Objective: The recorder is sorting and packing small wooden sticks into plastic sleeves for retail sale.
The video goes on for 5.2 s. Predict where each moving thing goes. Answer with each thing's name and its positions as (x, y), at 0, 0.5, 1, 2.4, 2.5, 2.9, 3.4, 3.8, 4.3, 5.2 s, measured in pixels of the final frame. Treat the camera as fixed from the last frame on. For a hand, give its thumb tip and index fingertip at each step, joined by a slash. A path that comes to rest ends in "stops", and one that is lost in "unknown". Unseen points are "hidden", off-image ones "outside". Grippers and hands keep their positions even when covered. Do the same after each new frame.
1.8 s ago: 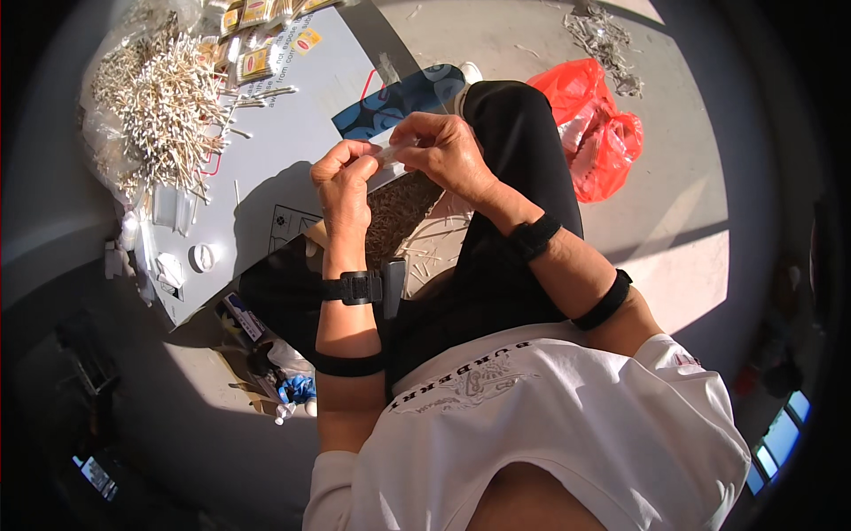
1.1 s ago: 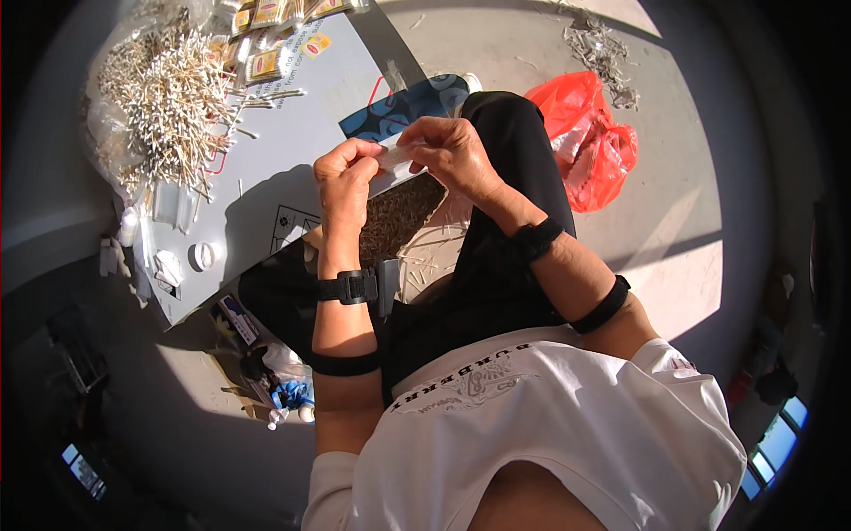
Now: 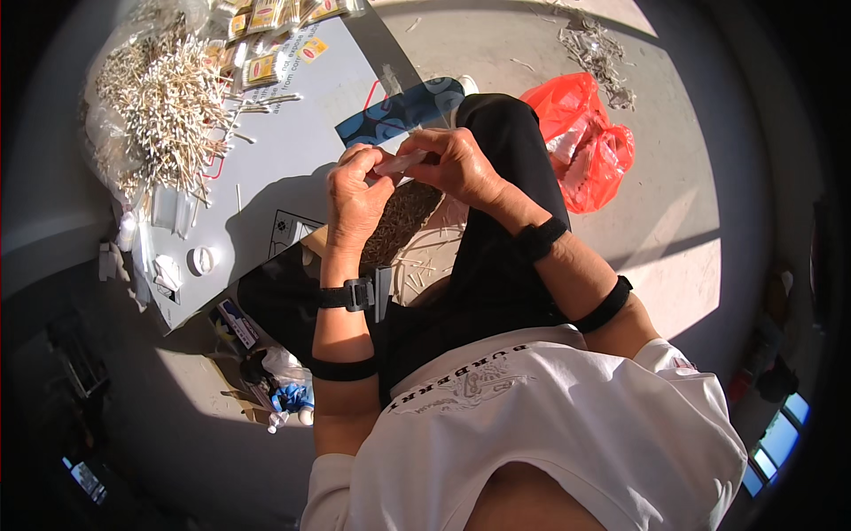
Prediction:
left hand: (383, 176)/(385, 160) (386, 174)/(387, 163) (387, 175)/(387, 163) (395, 168)/(388, 153) (393, 169)/(388, 155) (396, 170)/(390, 164) (392, 170)/(393, 147) (384, 172)/(390, 149) (385, 155)/(390, 144) (383, 177)/(384, 146)
right hand: (410, 170)/(403, 153) (417, 163)/(418, 154) (418, 167)/(418, 157) (411, 153)/(418, 149) (418, 152)/(419, 150) (420, 162)/(418, 156) (416, 166)/(408, 146) (414, 163)/(410, 148) (409, 150)/(406, 135) (411, 138)/(424, 151)

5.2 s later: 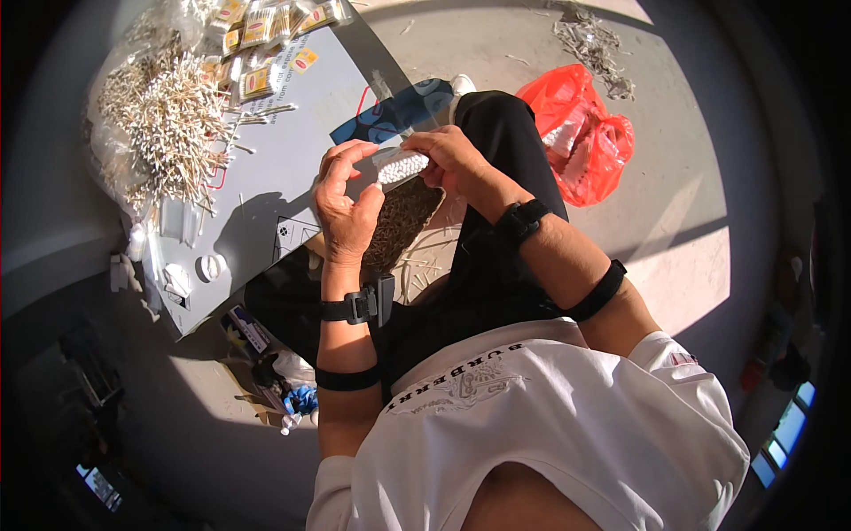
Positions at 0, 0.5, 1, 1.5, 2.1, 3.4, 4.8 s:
left hand: (375, 180)/(373, 150) (400, 171)/(389, 151) (394, 167)/(387, 145) (391, 167)/(388, 146) (387, 162)/(387, 148) (389, 163)/(386, 149) (395, 160)/(393, 153)
right hand: (403, 140)/(415, 152) (402, 138)/(407, 156) (420, 168)/(399, 142) (412, 163)/(402, 144) (410, 160)/(403, 144) (411, 161)/(401, 142) (420, 160)/(419, 147)

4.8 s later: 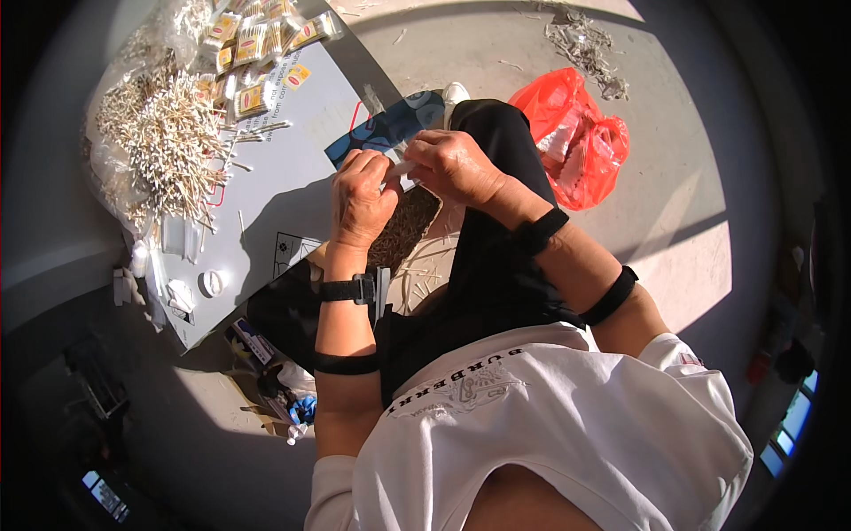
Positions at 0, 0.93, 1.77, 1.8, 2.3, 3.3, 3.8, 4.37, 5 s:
right hand: (414, 173)/(413, 160) (415, 173)/(400, 154) (409, 175)/(403, 154) (408, 175)/(402, 153) (399, 175)/(394, 157) (404, 168)/(394, 155) (404, 175)/(399, 165) stops

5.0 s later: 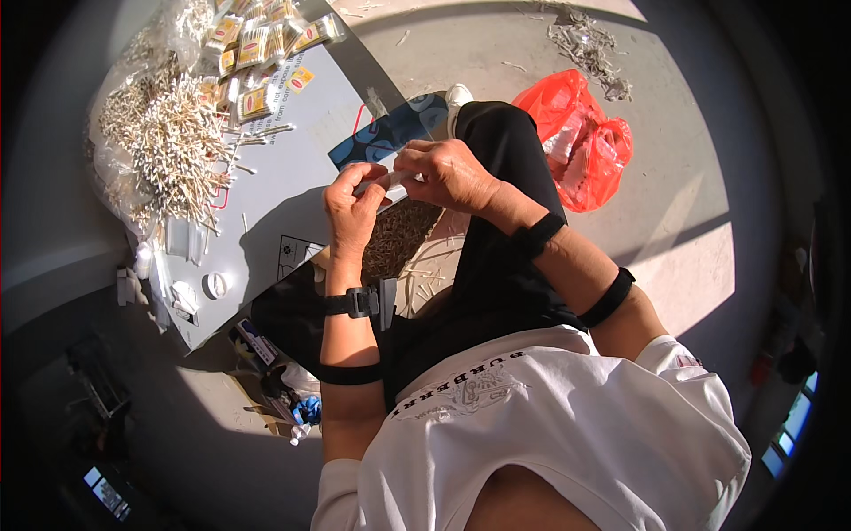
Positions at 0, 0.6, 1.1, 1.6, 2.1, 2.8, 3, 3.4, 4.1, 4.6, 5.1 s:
filled cotton swab packet with yellow label: (387, 181) (393, 178) (400, 173) (389, 151) (355, 165) (337, 174) (345, 179) (350, 161) (355, 161) (322, 170) (238, 78)
left hand: (381, 184)/(385, 174) (383, 189)/(388, 168) (390, 181)/(393, 171) (391, 186)/(388, 156) (362, 181)/(361, 183) (339, 185)/(330, 179) (322, 185)/(314, 182) (360, 187)/(328, 151) (370, 196)/(337, 154) (328, 190)/(318, 182) (234, 95)/(233, 82)
right hand: (409, 179)/(401, 168) (415, 184)/(405, 163) (412, 179)/(405, 167) (400, 137)/(400, 151) (372, 189)/(374, 187) (356, 198)/(363, 194) (353, 180)/(359, 175) (362, 156)/(364, 147) (367, 138)/(366, 137) stops

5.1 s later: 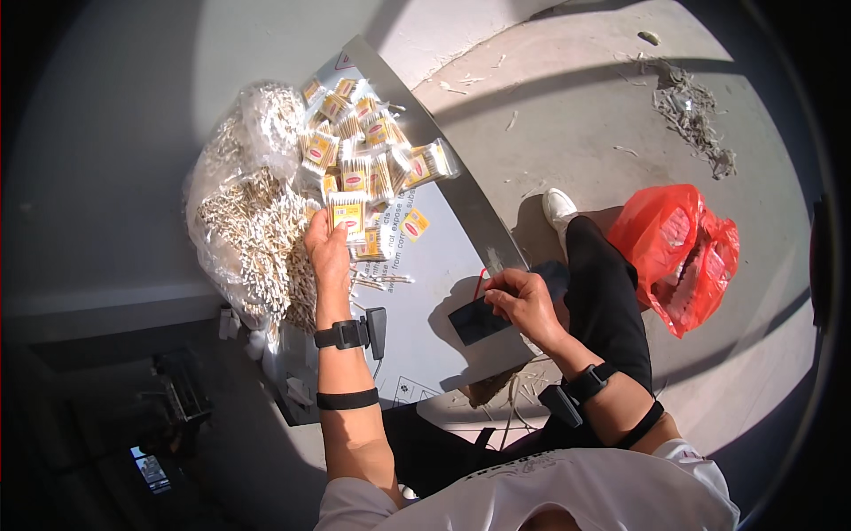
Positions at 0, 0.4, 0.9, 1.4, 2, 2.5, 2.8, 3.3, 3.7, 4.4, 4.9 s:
filled cotton swab packet with yellow label: (347, 216) (327, 176) (323, 164) (326, 168) stops
empty clear plastic sleeve: hidden hidden hidden hidden hidden (304, 333) (313, 330) (369, 354) (400, 369) (437, 359) (503, 349)
left hand: (344, 223)/(341, 207) (321, 182)/(321, 161) (310, 180)/(312, 156) (304, 172)/(296, 150) (256, 311)/(255, 309) (301, 347)/(300, 347) (314, 336)/(311, 338) (376, 375)/(372, 375) (347, 384)/(342, 383) (434, 369)/(434, 375) (511, 356)/(502, 367)
right hand: (489, 293)/(485, 292) (489, 294)/(487, 293) (488, 298)/(486, 297) (489, 299)/(486, 297) (503, 282)/(498, 279) (519, 275)/(513, 270) (493, 306)/(490, 303) (369, 354)/(371, 355) (407, 356)/(405, 360) (456, 355)/(460, 348) (505, 349)/(508, 357)

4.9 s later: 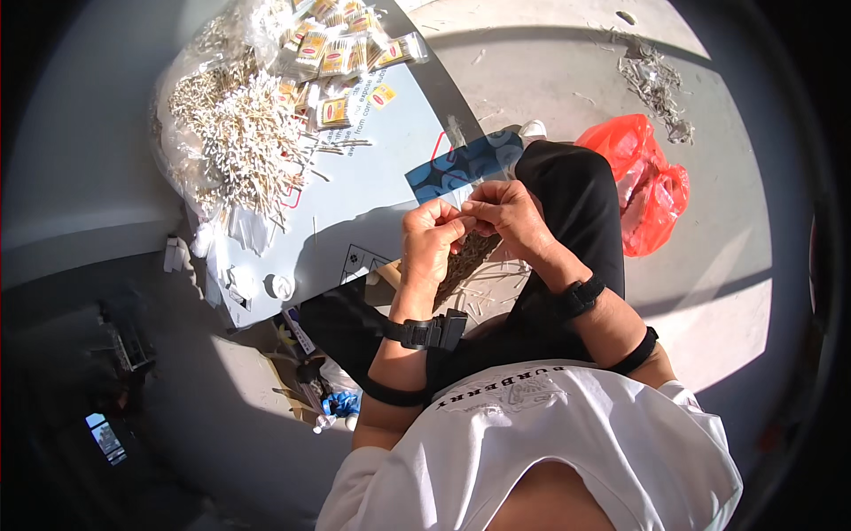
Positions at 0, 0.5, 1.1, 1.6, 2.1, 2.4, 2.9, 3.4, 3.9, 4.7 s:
empty clear plastic sleeve: (459, 203) (494, 162) (526, 124) (509, 149) (487, 158) (505, 164) (491, 152) stops
small bunch of wooden cotton swabs: (342, 145) (342, 145) (342, 145) (342, 145) (342, 145) (342, 145) (349, 144) (363, 198) (374, 200) (389, 204)
left hand: (466, 217)/(458, 226) (484, 190)/(492, 172) (510, 122)/(516, 111) (489, 130)/(496, 123) (470, 140)/(463, 137) (419, 156)/(409, 146) (337, 175)/(322, 183) (358, 196)/(355, 192) (381, 204)/(357, 187) (414, 225)/(371, 199)
right hand: (461, 203)/(463, 214) (496, 197)/(509, 197) (526, 136)/(523, 146) (510, 147)/(510, 156) (472, 175)/(491, 174) (507, 170)/(521, 177) (371, 145)/(373, 134) (377, 193)/(377, 182) (375, 164)/(376, 162) (399, 187)/(387, 171)

